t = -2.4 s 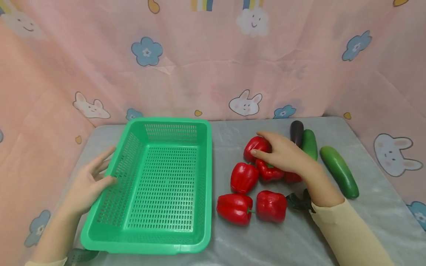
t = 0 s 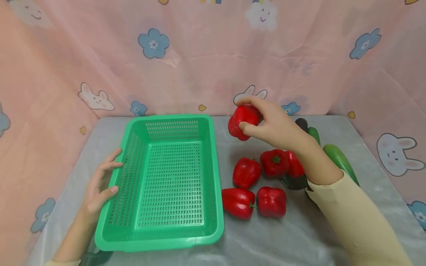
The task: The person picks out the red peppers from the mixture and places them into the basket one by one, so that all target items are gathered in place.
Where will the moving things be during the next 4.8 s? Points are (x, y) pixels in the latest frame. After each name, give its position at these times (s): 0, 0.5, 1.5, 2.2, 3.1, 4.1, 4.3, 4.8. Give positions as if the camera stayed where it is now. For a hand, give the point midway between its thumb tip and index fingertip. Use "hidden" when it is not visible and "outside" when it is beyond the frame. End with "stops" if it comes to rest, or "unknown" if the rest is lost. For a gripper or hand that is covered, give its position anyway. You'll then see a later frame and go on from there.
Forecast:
red bell pepper: (244, 122) (204, 112) (148, 120) (142, 136) (153, 143) (153, 146) stops
right hand: (246, 116) (209, 104) (153, 114) (146, 133) (157, 142) (157, 145) (156, 143) (152, 131)

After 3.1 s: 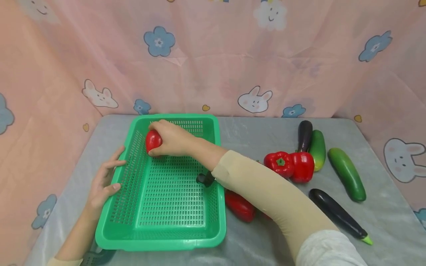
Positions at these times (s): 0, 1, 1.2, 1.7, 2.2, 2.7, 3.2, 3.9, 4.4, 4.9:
right hand: (160, 142) (160, 144) (159, 143) (155, 131) (151, 124) (189, 107) (225, 117) (266, 152) (289, 181) (288, 189)

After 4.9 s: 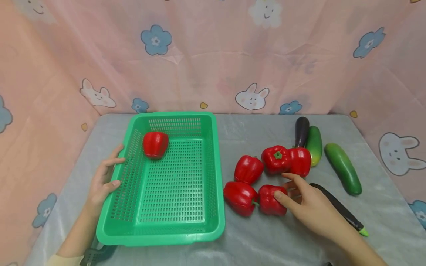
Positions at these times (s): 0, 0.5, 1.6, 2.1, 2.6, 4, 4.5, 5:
red bell pepper: (273, 200) (274, 202) (277, 197) (272, 184) (261, 170) (220, 135) (207, 124) (192, 120)
right hand: (286, 184) (284, 190) (283, 183) (280, 173) (270, 161) (232, 130) (219, 121) (204, 116)

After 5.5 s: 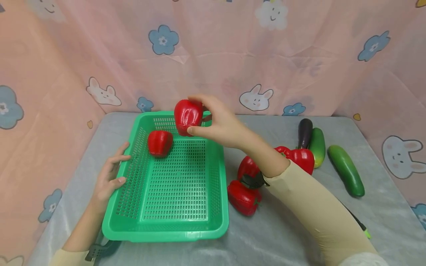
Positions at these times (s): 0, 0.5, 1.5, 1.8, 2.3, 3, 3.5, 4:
red bell pepper: (188, 117) (181, 124) (177, 136) (177, 138) (180, 139) stops
right hand: (199, 115) (190, 122) (185, 135) (185, 136) (186, 138) (188, 140) (186, 135) (184, 131)

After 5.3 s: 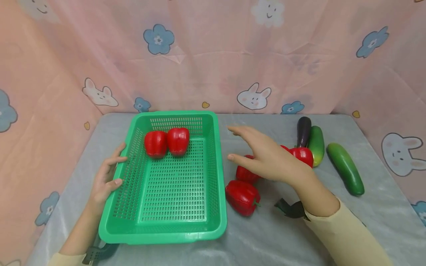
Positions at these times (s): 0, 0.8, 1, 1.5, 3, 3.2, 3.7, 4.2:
red bell pepper: (283, 151) (283, 151) (283, 151) (283, 151) (273, 151) (274, 150) (274, 149) (272, 146)
right hand: (237, 144) (282, 138) (283, 146) (284, 158) (277, 152) (277, 152) (278, 151) (277, 148)

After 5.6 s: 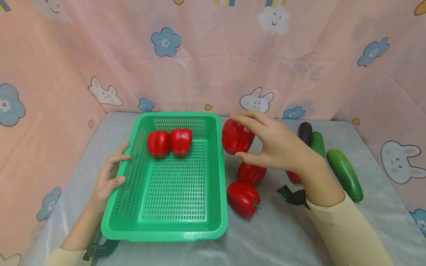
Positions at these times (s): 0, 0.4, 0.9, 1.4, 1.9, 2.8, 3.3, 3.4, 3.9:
red bell pepper: (238, 136) (222, 136) (203, 136) (175, 136) (159, 139) (147, 152) (150, 162) (150, 163) (153, 168)
right hand: (244, 138) (227, 137) (208, 137) (179, 136) (162, 137) (150, 149) (152, 160) (152, 161) (155, 166)

